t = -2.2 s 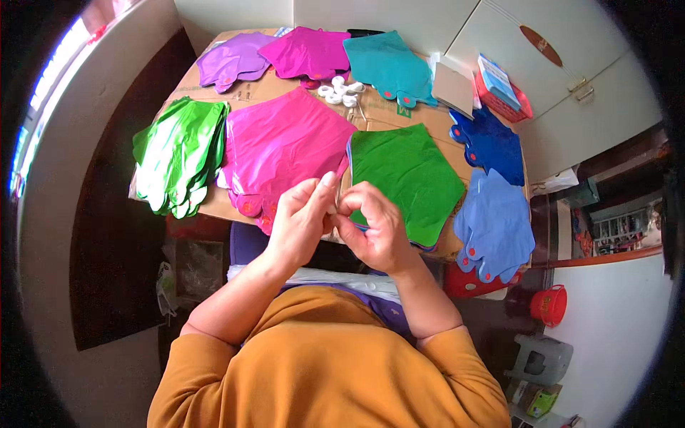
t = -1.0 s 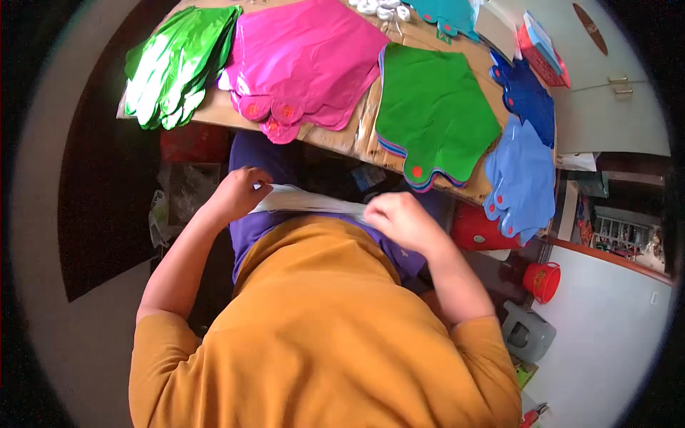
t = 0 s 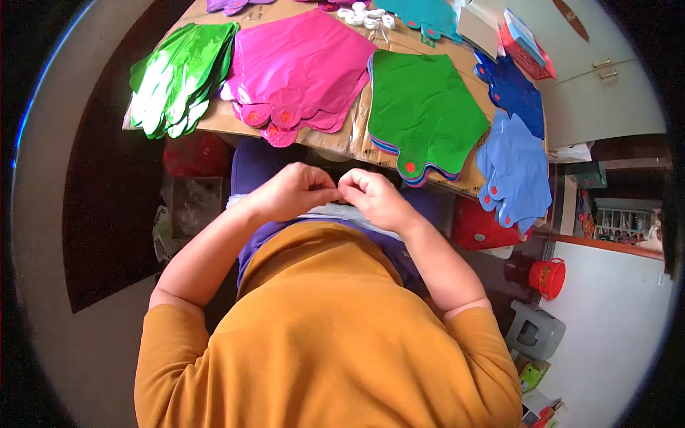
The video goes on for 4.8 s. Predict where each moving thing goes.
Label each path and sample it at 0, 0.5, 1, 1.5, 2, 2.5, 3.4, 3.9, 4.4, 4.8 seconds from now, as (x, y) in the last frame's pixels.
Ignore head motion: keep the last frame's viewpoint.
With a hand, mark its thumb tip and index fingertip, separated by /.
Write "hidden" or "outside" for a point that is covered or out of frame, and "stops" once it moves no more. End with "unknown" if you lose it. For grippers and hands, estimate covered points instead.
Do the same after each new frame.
white ribbon coil: (339, 197) (487, 67) (486, 1) outside (430, 64) (357, 11) (404, 66) (370, 8) outside (423, 99)

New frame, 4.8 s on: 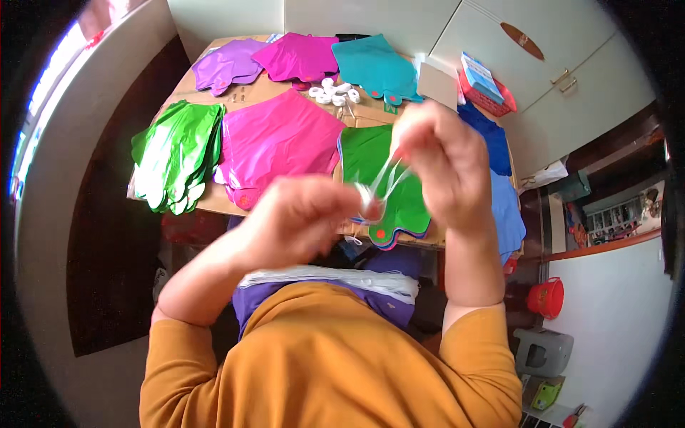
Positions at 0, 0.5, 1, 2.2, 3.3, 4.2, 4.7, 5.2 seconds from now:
white ribbon coil: (367, 199) (337, 147) (313, 116) (347, 191) (331, 194) (356, 108) stops
left hand: (340, 208)/(361, 202) (325, 162)/(346, 157) (316, 142)/(340, 128) (335, 191)/(359, 196) (324, 163)/(330, 191) (289, 213)/(299, 220) (269, 263)/(269, 260) (287, 272)/(287, 268)
right hand: (400, 132)/(395, 145) (349, 207)/(349, 204) (340, 185)/(347, 191) (364, 195)/(367, 189) (335, 203)/(350, 189) (355, 95)/(361, 101) (340, 272)/(342, 268) (332, 266)/(333, 266)

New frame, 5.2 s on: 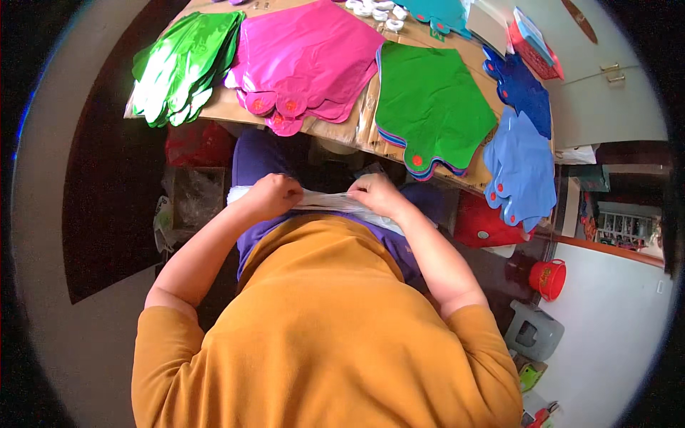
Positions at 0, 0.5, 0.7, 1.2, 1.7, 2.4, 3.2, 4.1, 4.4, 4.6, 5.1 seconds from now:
white ribbon coil: hidden (348, 190) (365, 147) outside (402, 7) outside outside outside outside (380, 67) (442, 99)
left hand: (299, 198)/(299, 194) (341, 193)/(338, 189) (352, 144)/(347, 146) outside outside outside outside outside outside (366, 49)/(399, 61) (402, 106)/(419, 109)
right hand: (350, 196)/(351, 195) (355, 184)/(358, 184) (373, 153)/(368, 145) unknown

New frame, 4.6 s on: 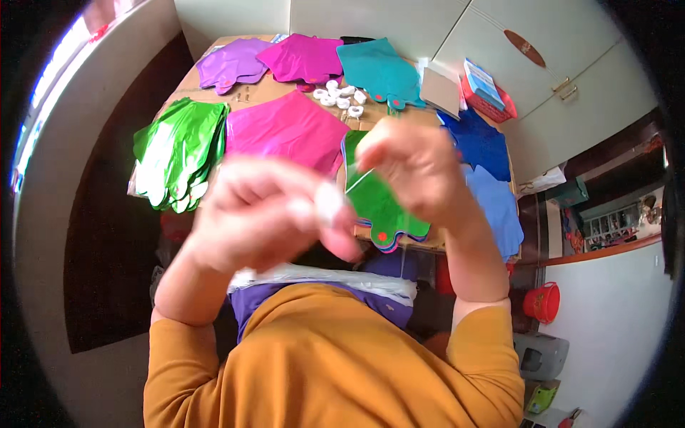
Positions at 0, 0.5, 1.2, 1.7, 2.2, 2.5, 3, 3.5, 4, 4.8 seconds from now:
white ribbon coil: (330, 201) (372, 214) (315, 127) (344, 160) (356, 166) (344, 154) (350, 198) (356, 212) (378, 109) (367, 107)
left hand: (318, 198)/(339, 200) (349, 218)/(362, 217) (303, 135)/(330, 125) (329, 161)/(356, 162) (343, 172)/(357, 167) (334, 158)/(349, 150) (348, 201)/(350, 208) (351, 205)/(349, 210) (284, 159)/(295, 141) (277, 267)/(278, 260)
right hand: (358, 158)/(366, 164) (388, 151)/(391, 159) (344, 191)/(351, 203) (364, 155)/(369, 166) (368, 151)/(369, 157) (345, 193)/(354, 184) (368, 184)/(366, 183) (350, 222)/(362, 206) (379, 107)/(380, 107) (340, 269)/(343, 264)

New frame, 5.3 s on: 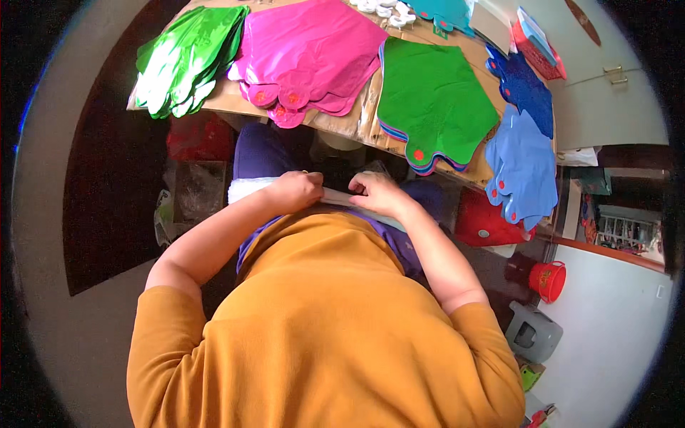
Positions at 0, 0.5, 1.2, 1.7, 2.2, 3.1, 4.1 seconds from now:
white ribbon coil: hidden hidden (348, 165) hidden (508, 17) outside (420, 117)
left hand: (312, 202)/(317, 195) (322, 184)/(318, 187) (347, 167)/(336, 163) unknown
right hand: (353, 199)/(355, 188) (349, 194)/(347, 189) (332, 200)/(322, 158) unknown

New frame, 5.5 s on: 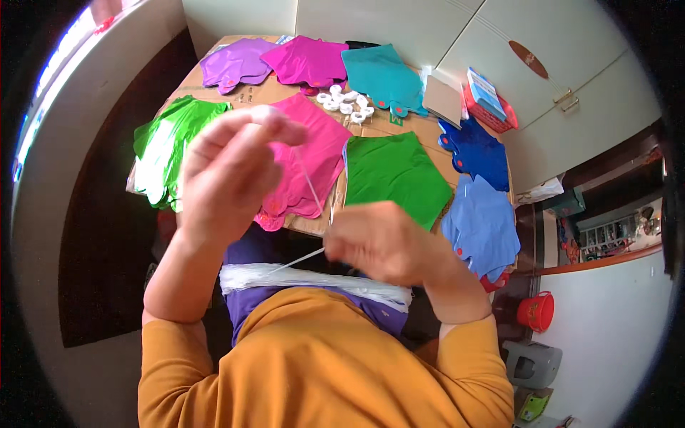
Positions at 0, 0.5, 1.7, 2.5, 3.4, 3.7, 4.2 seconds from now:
white ribbon coil: (264, 116) (318, 179) (307, 132) (352, 164) (353, 172) (359, 205) (346, 218)
left hand: (280, 150)/(294, 146) (309, 186)/(331, 190) (302, 153)/(317, 137) (341, 172)/(362, 164) (348, 190)/(358, 178) (354, 209)/(358, 215) (343, 212)/(345, 224)
right hand: (336, 238)/(343, 240) (366, 171)/(364, 179) (343, 225)/(347, 224) (354, 180)/(360, 185) (356, 181)/(374, 176) (366, 179)/(366, 179) (347, 232)/(355, 212)

